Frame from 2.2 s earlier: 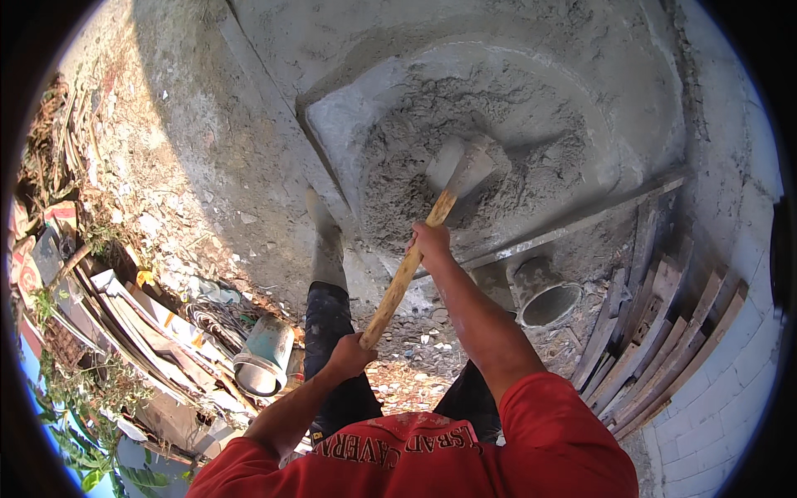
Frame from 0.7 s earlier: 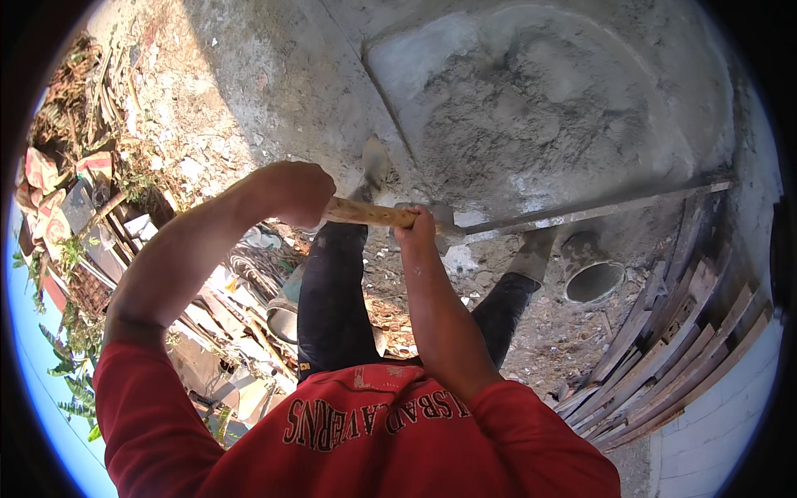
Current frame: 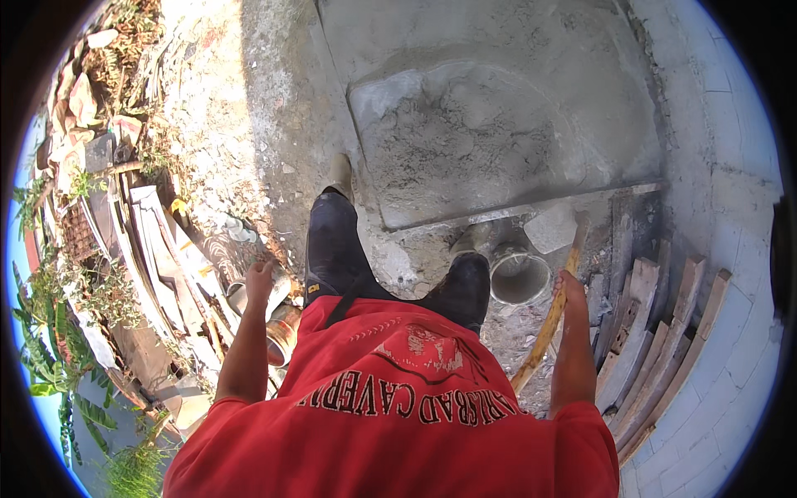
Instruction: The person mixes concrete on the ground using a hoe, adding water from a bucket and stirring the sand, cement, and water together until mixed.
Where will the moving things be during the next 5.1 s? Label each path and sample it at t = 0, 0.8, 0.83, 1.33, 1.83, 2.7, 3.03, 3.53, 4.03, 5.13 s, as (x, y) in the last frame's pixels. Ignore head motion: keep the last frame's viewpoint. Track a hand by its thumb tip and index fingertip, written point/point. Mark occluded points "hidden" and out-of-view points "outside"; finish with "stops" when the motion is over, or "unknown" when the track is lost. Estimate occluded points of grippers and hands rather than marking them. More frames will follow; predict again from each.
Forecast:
hoe with a wooden handle: (567, 274) (545, 242) (541, 243) (351, 239) (362, 226) (392, 222) (348, 253) (375, 262) (479, 188) (502, 318)
left hand: (286, 261)/(286, 265) (367, 377)/(368, 380) (358, 371)/(359, 373) (361, 298)/(373, 296) (390, 236)/(395, 237) (440, 276)/(447, 267) (383, 254)/(386, 253) (382, 262)/(391, 247) (370, 395)/(374, 395) (290, 297)/(292, 296)
right hand: (567, 273)/(567, 280) (548, 273)/(555, 269) (542, 275)/(549, 271) (356, 261)/(365, 254) (366, 239)/(373, 231) (405, 261)/(403, 247) (366, 261)/(366, 253) (389, 261)/(387, 248) (532, 234)/(532, 212) (487, 324)/(486, 328)

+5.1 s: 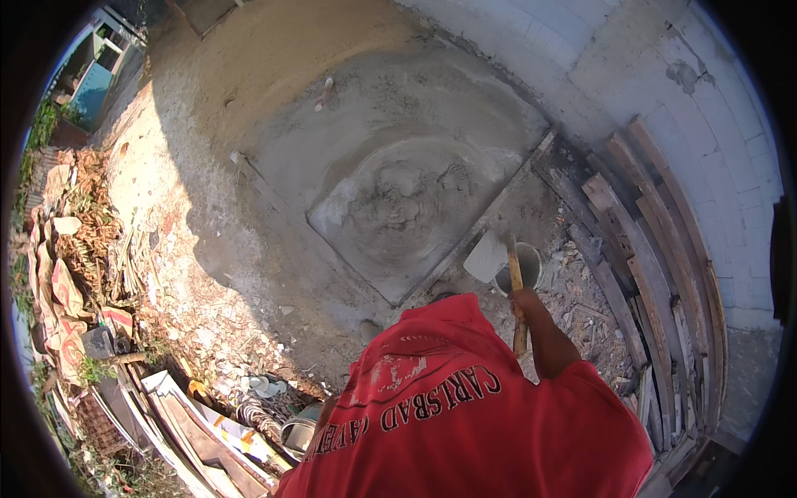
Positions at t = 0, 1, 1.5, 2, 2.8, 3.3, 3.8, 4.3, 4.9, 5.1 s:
hoe with a wooden handle: (516, 280) (434, 207) (434, 207) (434, 207) (434, 207) (434, 207) (434, 207) (434, 207) (434, 207) (449, 183)
left hand: (336, 391)/(338, 391) (288, 382)/(291, 383) (183, 305)/(214, 274) (438, 483)/(437, 484) (366, 481)/(368, 482) (351, 466)/(352, 464) (414, 481)/(425, 472) (347, 301)/(352, 289) (440, 215)/(429, 209) (456, 190)/(441, 187)
right hand: (510, 298)/(512, 303) (443, 270)/(446, 266) (458, 241)/(471, 218) (477, 306)/(482, 303) (365, 421)/(363, 415) (345, 462)/(343, 460) (290, 470)/(284, 467) outside (585, 448)/(588, 451) (574, 340)/(581, 337)

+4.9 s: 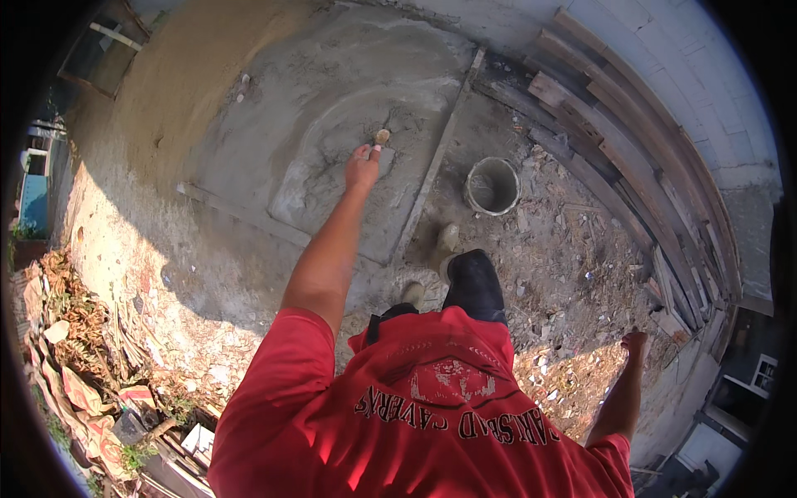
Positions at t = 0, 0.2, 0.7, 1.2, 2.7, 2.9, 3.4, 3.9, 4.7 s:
hoe with a wooden handle: (382, 136) (380, 121) (373, 196) (372, 134) (461, 200) (465, 187) (408, 142) (447, 120) (469, 193)
left hand: (382, 151)/(369, 151) (389, 123)/(373, 127) (378, 241)/(373, 249) (355, 197)/(351, 204) (377, 218)/(379, 213) (387, 224)/(383, 221) (402, 163)/(396, 168) (487, 95)/(484, 111) (374, 210)/(376, 200)
right hand: (626, 334)/(630, 336) (569, 227)/(575, 221) (364, 202)/(377, 206) (354, 137)/(360, 139) (449, 189)/(449, 192) (444, 168)/(445, 173) (400, 145)/(401, 150) (439, 124)/(439, 128) (453, 186)/(452, 190)

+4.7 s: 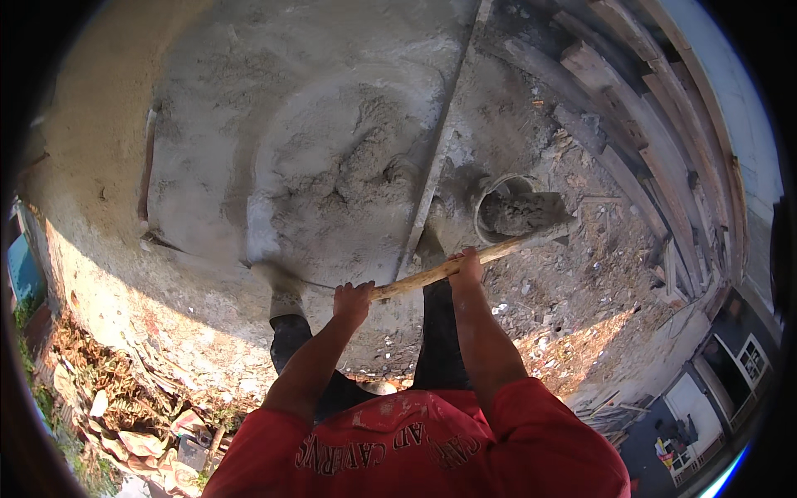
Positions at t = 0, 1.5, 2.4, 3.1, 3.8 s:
hoe with a wooden handle: (483, 255) (515, 296) (444, 216) (386, 256) (496, 283)
left hand: (370, 307)/(371, 291) (490, 428)/(487, 392) (382, 330)/(373, 319) (425, 326)/(423, 336) (376, 353)/(378, 337)
right hand: (464, 250)/(462, 256) (511, 257)/(510, 268) (420, 223)/(424, 226) (394, 223)/(396, 229) (485, 267)/(481, 273)

